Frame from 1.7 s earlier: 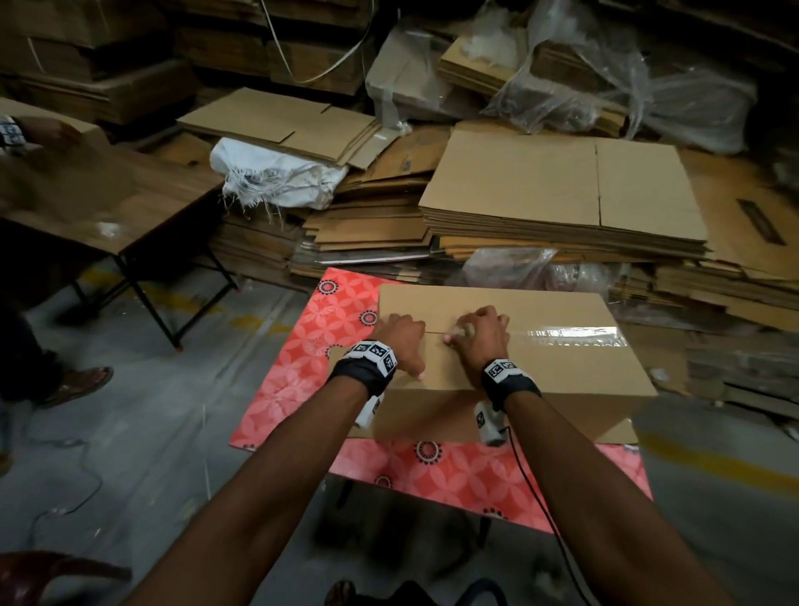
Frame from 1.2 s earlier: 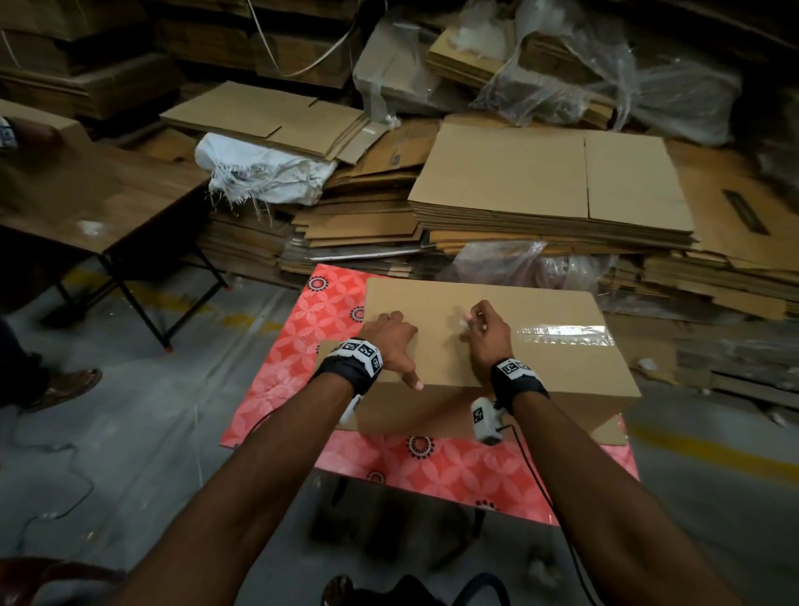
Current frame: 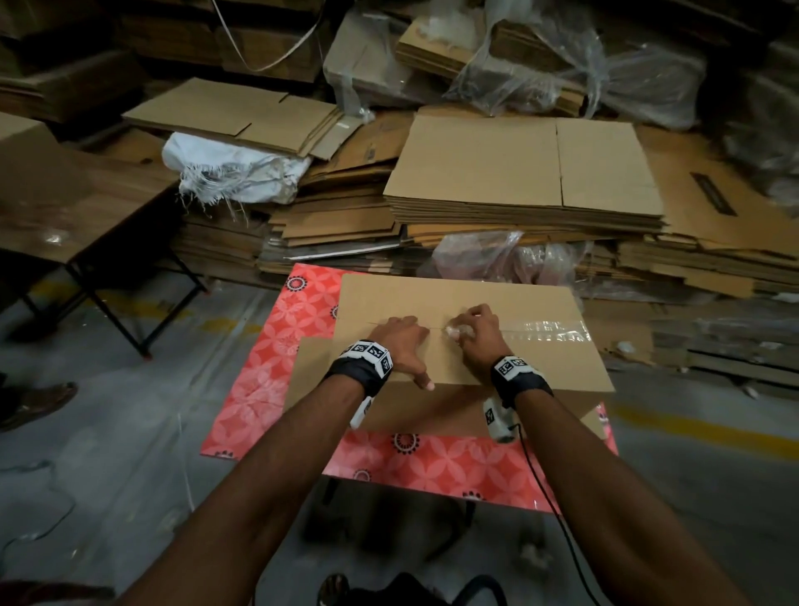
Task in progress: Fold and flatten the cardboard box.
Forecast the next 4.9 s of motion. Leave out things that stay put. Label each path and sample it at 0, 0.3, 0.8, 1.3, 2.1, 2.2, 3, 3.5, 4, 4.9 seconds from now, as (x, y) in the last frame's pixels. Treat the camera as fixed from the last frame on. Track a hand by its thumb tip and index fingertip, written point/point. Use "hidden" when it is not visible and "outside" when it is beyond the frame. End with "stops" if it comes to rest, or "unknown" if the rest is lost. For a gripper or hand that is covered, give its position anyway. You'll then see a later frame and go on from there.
brown cardboard box: (462, 350) (460, 347) (460, 345) (461, 347) (452, 343) (455, 345) (441, 337) (433, 336) (443, 340) (450, 339)
clear packing tape strip: (524, 331) (543, 328) (551, 330) (548, 332) (529, 323) (528, 322) (542, 320) (544, 319) (544, 325) (599, 357)
left hand: (433, 387)/(420, 337) (433, 387)/(418, 341) (474, 382)/(458, 343) (482, 390)/(465, 344) (479, 391)/(459, 337) (480, 390)/(457, 344) (499, 388)/(478, 343) (497, 388)/(476, 342) (534, 398)/(518, 336) (588, 392)/(557, 326)
right hand: (460, 335)/(451, 329) (500, 310)/(494, 326) (487, 336)/(507, 323) (500, 332)/(506, 322) (537, 326)/(541, 316) (541, 329)/(536, 317) (558, 318)/(548, 313) (539, 330)/(539, 321) (546, 330)/(549, 319) (606, 347)/(604, 352)

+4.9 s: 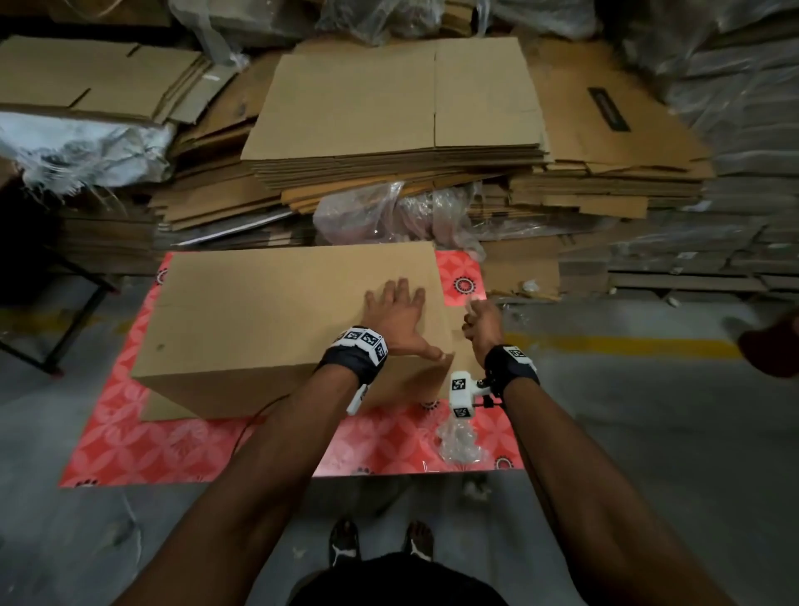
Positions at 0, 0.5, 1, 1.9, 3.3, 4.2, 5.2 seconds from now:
brown cardboard box: (293, 325) (293, 326) (289, 329) (292, 326) (301, 296) (284, 289) (304, 281)
clear packing tape strip: (467, 312) (485, 389) (451, 430) hidden hidden hidden hidden
left hand: (443, 356)/(418, 288) (447, 340)/(418, 281) (446, 340)/(417, 282) (447, 340)/(417, 281) (308, 333)/(360, 285) (294, 351)/(293, 315) (366, 362)/(341, 333)
right hand: (473, 301)/(471, 307) (490, 391)/(485, 381) (447, 431)/(454, 423) (475, 402)/(467, 406) (376, 339)/(397, 292) (380, 277)/(396, 243) (410, 283)/(425, 270)

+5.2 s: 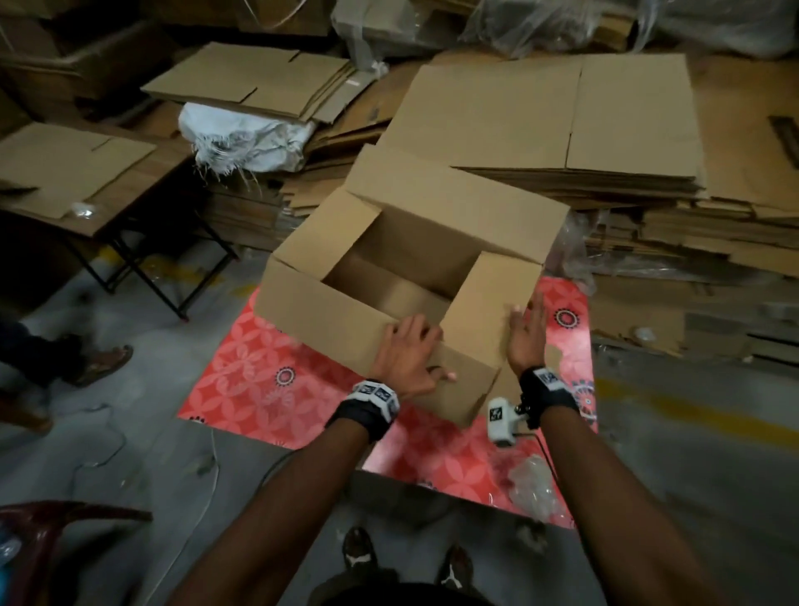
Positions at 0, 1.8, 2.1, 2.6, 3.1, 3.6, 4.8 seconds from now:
brown cardboard box: (409, 285) (399, 275) (399, 274) (404, 274) (388, 273) (382, 267) (400, 269)
left hand: (455, 378)/(435, 343) (275, 306)/(279, 306) (273, 246)/(282, 247) (349, 291)/(344, 290) (287, 240)/(292, 214) (297, 286)/(268, 273) (268, 273)/(268, 288)
right hand: (514, 306)/(531, 296) (494, 410)/(504, 417) (504, 373)/(510, 367) (510, 409)/(543, 398) (462, 383)/(470, 367) (435, 323)/(451, 332) (518, 324)/(547, 343)

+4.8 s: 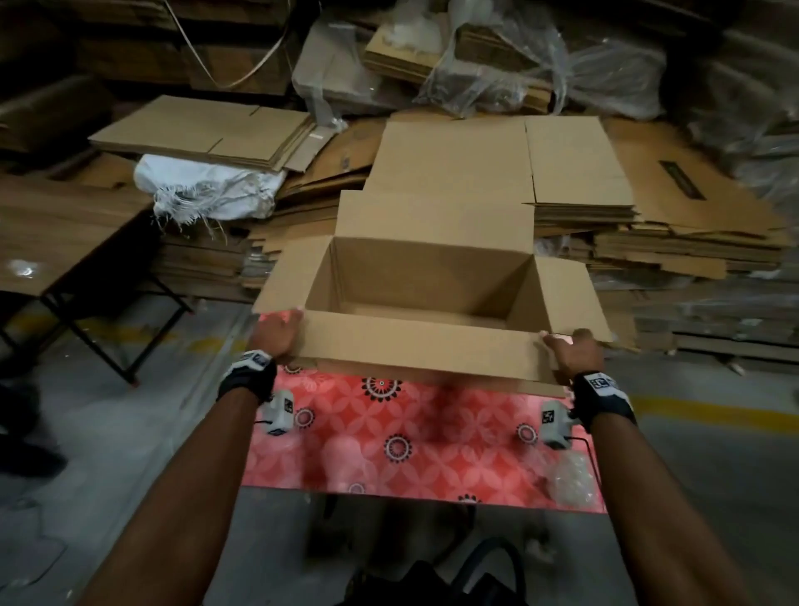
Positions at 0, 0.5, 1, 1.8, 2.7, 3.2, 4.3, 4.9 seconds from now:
brown cardboard box: (428, 294) (430, 288) (432, 285) (428, 353) (421, 302) (417, 312) (406, 314) (419, 298)
left hand: (297, 309)/(292, 325) (295, 347)/(298, 338) (319, 340)/(303, 334) (334, 331)/(321, 330) (315, 290)/(302, 238) (339, 306)/(336, 282) (383, 307)/(377, 260) (343, 251)/(368, 238)
right hand: (541, 330)/(562, 345) (541, 378)/(549, 354) (530, 357)/(542, 355) (519, 338)/(555, 343) (527, 234)/(565, 223) (509, 283)/(506, 265) (451, 357)/(456, 332) (483, 362)/(477, 337)

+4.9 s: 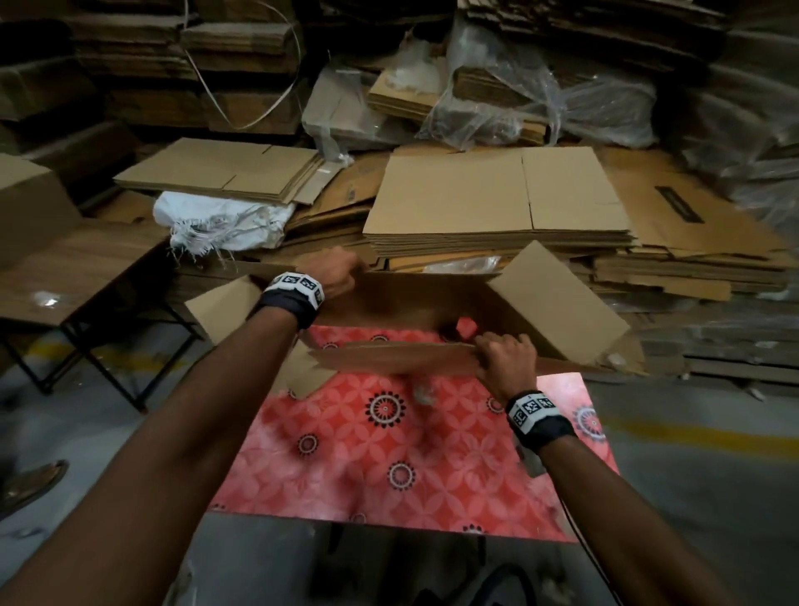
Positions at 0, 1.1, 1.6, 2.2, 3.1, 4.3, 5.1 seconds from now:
brown cardboard box: (418, 322) (417, 347) (421, 338) (414, 323) (480, 97) (492, 181) (490, 186)
left hand: (344, 278)/(369, 266) (358, 339)/(370, 330) (367, 376)/(377, 307) (343, 315)/(352, 298) (378, 88)/(395, 64) (439, 229)/(448, 215) (435, 240)/(443, 223)
right hand: (483, 385)/(476, 361) (486, 359)/(479, 291) (476, 331)/(466, 314) (489, 309)/(481, 294) (588, 85)/(589, 68) (538, 232)/(524, 209) (535, 239)/(523, 217)

